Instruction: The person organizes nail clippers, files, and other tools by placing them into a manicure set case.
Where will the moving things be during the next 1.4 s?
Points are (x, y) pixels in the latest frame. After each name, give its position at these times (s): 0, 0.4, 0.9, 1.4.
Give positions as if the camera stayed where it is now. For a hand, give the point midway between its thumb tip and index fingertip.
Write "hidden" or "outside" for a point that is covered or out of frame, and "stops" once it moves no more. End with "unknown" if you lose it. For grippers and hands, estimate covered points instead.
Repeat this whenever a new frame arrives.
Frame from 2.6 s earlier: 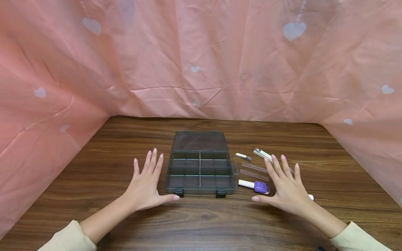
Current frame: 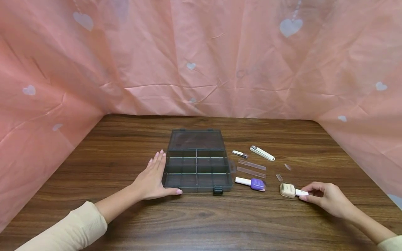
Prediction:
beige nail polish bottle: (291, 191) (288, 186) (274, 176) (253, 170)
right hand: (305, 195) (302, 190) (288, 179) (265, 173)

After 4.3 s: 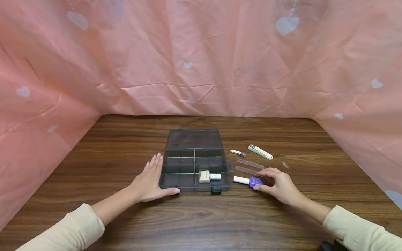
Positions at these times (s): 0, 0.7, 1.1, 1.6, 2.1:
purple nail polish bottle: (251, 182) (252, 182) (254, 181) (250, 170) (232, 170)
right hand: (258, 181) (261, 185) (263, 183) (261, 173) (242, 172)

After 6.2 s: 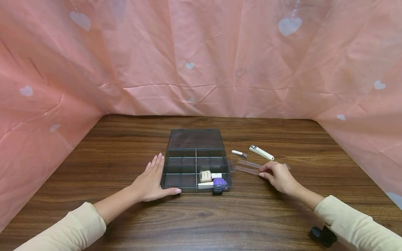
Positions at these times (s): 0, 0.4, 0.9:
clear glass nail file: (249, 171) (248, 164) (235, 152)
right hand: (263, 174) (262, 167) (250, 157)

